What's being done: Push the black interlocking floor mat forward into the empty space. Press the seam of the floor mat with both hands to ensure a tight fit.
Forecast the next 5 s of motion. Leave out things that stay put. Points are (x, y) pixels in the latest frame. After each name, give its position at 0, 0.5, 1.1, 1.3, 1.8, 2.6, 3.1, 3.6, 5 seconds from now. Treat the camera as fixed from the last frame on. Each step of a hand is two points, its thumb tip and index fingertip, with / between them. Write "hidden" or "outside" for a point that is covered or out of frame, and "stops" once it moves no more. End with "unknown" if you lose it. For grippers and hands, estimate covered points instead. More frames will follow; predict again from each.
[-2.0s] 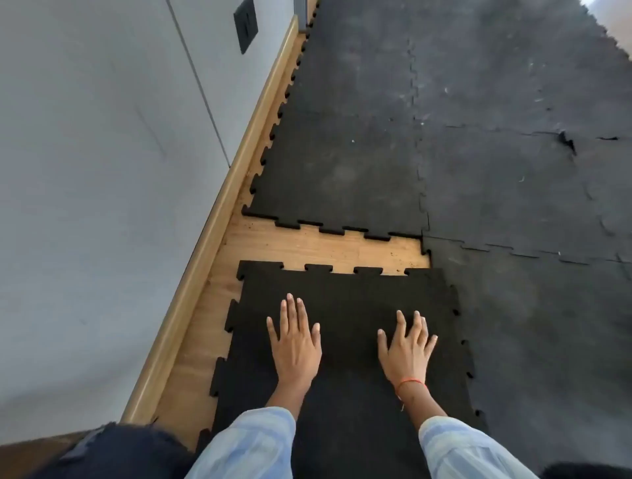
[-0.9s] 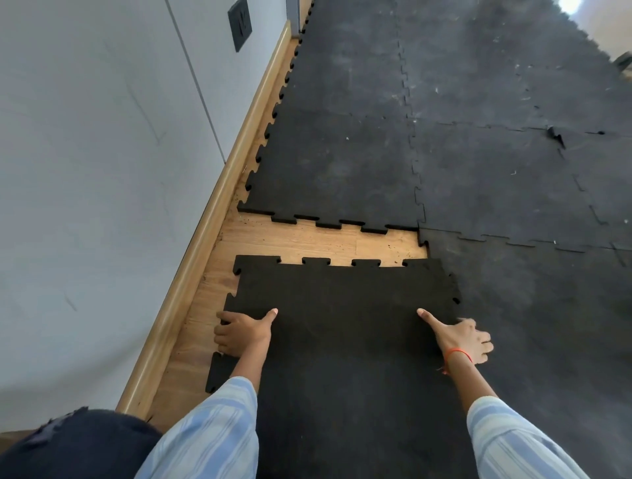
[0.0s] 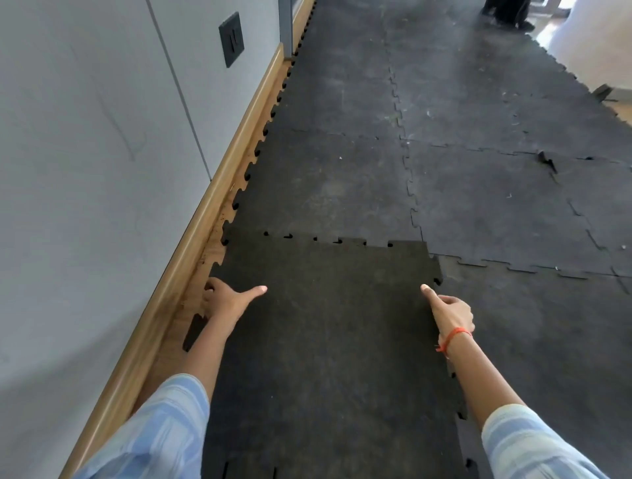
black interlocking floor mat: (324, 341) (317, 336) (321, 337) (320, 337) (320, 337) (317, 338) (319, 329) (317, 323) (302, 333)
left hand: (264, 286)/(207, 275) (333, 311)/(293, 269) (332, 288)/(303, 231) (330, 285)/(303, 228) (328, 287)/(302, 231) (323, 281)/(283, 238) (298, 268)/(257, 236) (301, 269)/(269, 236) (351, 280)/(345, 256)
right hand: (423, 285)/(435, 297) (403, 314)/(449, 308) (400, 326)/(437, 307) (400, 325)/(438, 307) (398, 328)/(440, 312) (391, 326)/(419, 300) (326, 280)/(338, 256) (326, 260)/(342, 238) (379, 257)/(396, 241)

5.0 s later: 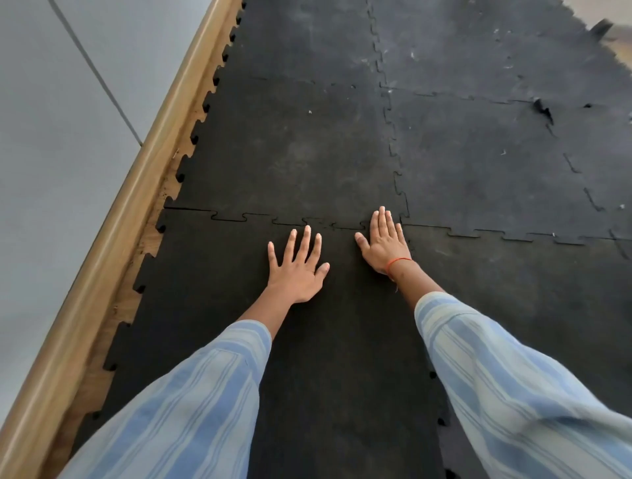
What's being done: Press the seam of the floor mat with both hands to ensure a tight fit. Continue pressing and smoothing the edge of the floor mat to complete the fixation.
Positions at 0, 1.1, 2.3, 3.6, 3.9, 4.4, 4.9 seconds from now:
left hand: (326, 264)/(317, 235) (327, 263)/(318, 235) (338, 313)/(323, 277) (344, 340)/(324, 307) stops
right hand: (358, 235)/(377, 214) (369, 268)/(398, 247) (370, 308)/(394, 277) (448, 348)/(459, 332) (458, 361)/(466, 346) (481, 441)/(487, 422) (452, 383)/(464, 370)

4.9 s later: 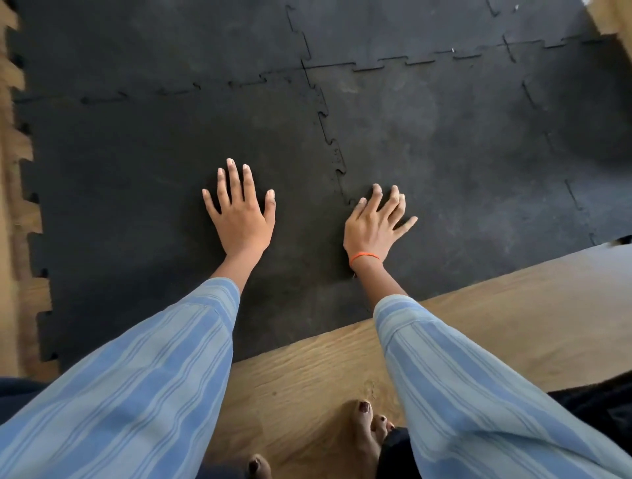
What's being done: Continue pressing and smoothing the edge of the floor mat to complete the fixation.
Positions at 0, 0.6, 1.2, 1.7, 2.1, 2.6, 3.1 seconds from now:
left hand: (267, 193)/(242, 170) (269, 195)/(243, 169) (260, 201)/(235, 173) (232, 261)/(201, 240) (166, 268)/(129, 256) (165, 183)/(125, 166) (206, 128)/(168, 102)
right hand: (367, 202)/(377, 191) (363, 191)/(357, 171) (316, 189)/(333, 164) (334, 257)/(341, 236) (288, 219)/(300, 196) (269, 171)/(294, 136) (255, 148)/(279, 88)

